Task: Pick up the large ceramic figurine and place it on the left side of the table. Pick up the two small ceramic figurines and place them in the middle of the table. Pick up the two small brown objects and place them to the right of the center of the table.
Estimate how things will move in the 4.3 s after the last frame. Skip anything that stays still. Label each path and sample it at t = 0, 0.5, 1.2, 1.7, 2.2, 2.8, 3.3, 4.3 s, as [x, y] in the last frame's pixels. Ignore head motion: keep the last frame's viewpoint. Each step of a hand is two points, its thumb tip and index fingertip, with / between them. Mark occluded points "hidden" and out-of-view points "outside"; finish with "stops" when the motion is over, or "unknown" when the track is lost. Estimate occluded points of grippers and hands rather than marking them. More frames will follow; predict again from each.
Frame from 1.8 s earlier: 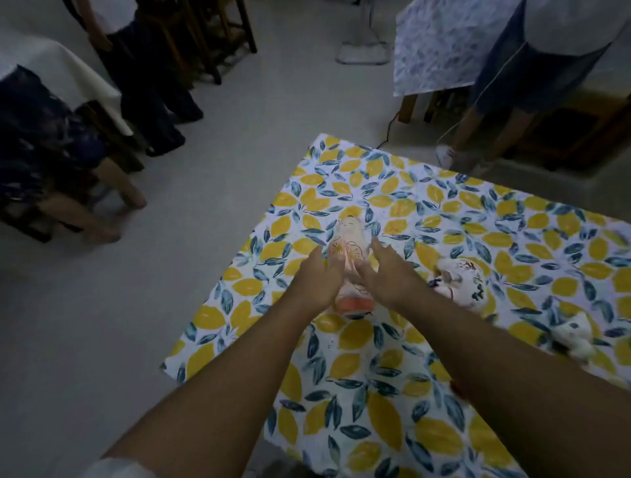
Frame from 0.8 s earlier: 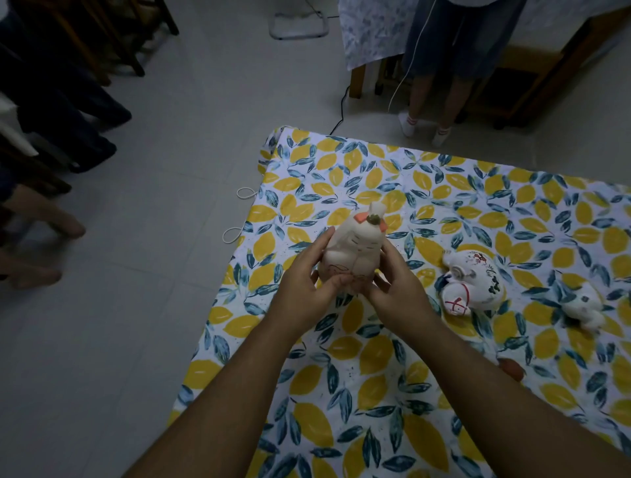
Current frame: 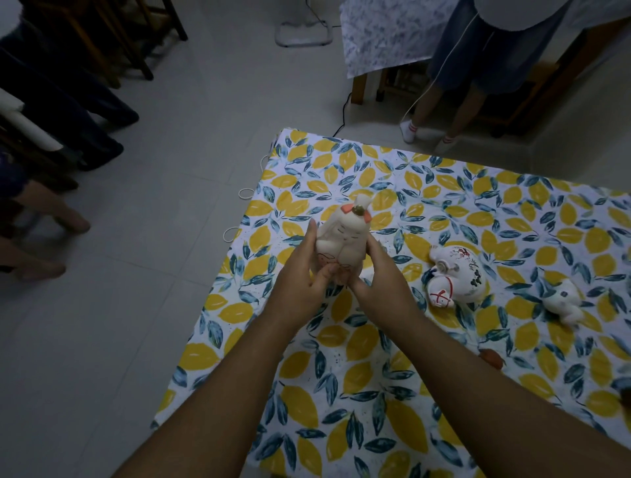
white ceramic lucky cat figurine: [455, 275] [455, 275] [505, 268] [445, 278] [440, 278] [432, 286] stops
tiny white ceramic figurine: [564, 302] [564, 302] [550, 294] [480, 294] [482, 304] [491, 304] stops
small brown gourd-shaped object: [490, 359] [490, 359] [490, 359] [490, 359] [490, 359] [490, 359] [528, 378] [553, 312]
small brown gourd-shaped object: [625, 398] [625, 398] [625, 398] [625, 398] [625, 398] [625, 398] [612, 396] [585, 320]
left hand: [334, 261]/[315, 221] [457, 303]/[431, 267] [516, 287]/[488, 242] [451, 294]/[433, 254] [444, 299]/[426, 263] [534, 375]/[504, 331] [530, 385]/[530, 374] [564, 326]/[555, 308]
right hand: [339, 269]/[350, 229] [496, 301]/[505, 271] [537, 300]/[552, 268] [476, 307]/[484, 273] [477, 311]/[486, 279] [568, 369]/[574, 344] [627, 402]/[621, 388] [586, 329]/[590, 306]

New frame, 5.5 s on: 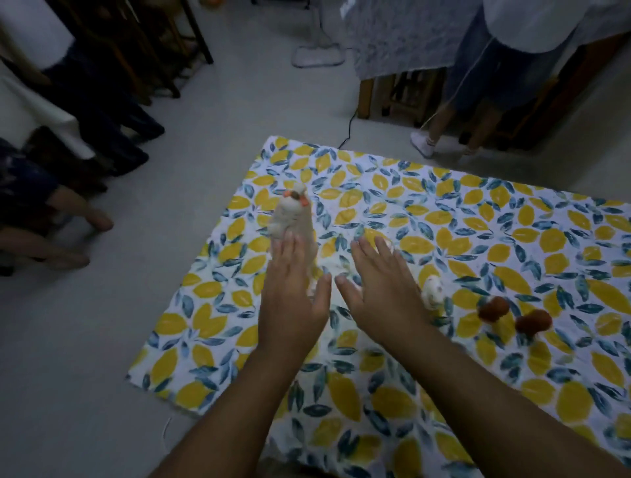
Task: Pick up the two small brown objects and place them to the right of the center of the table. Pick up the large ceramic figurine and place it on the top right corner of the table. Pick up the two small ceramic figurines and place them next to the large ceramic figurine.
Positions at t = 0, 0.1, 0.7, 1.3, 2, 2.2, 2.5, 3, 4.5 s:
large ceramic doll figurine: [293, 225] [293, 225] [292, 199] outside outside outside outside outside outside
white ceramic lucky cat figurine: [373, 272] [373, 272] [373, 272] [373, 272] hidden hidden hidden hidden [588, 256]
tiny white ceramic figurine: [433, 293] [433, 293] [433, 293] hidden hidden hidden hidden hidden [623, 301]
left hand: [322, 270]/[291, 232] [292, 247]/[258, 213] [286, 204]/[265, 168] outside outside outside outside outside [595, 271]/[598, 241]
right hand: [334, 268]/[352, 232] [303, 249]/[328, 214] [294, 220]/[309, 188] outside outside outside outside outside [592, 298]/[630, 273]

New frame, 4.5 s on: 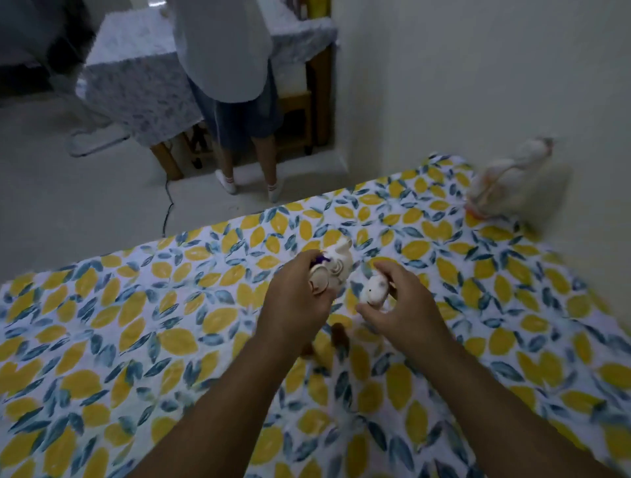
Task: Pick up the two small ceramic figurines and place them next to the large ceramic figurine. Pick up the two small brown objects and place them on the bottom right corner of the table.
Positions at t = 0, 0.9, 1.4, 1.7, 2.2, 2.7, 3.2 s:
white ceramic lucky cat figurine: [330, 269] [533, 232] [531, 233] [522, 237] stops
tiny white ceramic figurine: [375, 290] [530, 271] [536, 278] stops
small brown gourd-shaped object: [307, 350] hidden hidden hidden hidden [333, 341] [561, 328]
small brown gourd-shaped object: [339, 337] [339, 337] [339, 337] [339, 337] [339, 337] [369, 329] [601, 345]
left hand: [338, 283]/[328, 254] [529, 245]/[523, 230] [531, 248]/[525, 225] [505, 258]/[488, 228] [357, 328]/[333, 291] [343, 347]/[344, 327] [562, 342]/[569, 319]
right hand: [355, 300]/[370, 261] [515, 274]/[531, 261] [522, 283]/[541, 268] [523, 272]/[541, 259] [377, 329]/[379, 291] [365, 339]/[364, 311] [583, 345]/[597, 327]

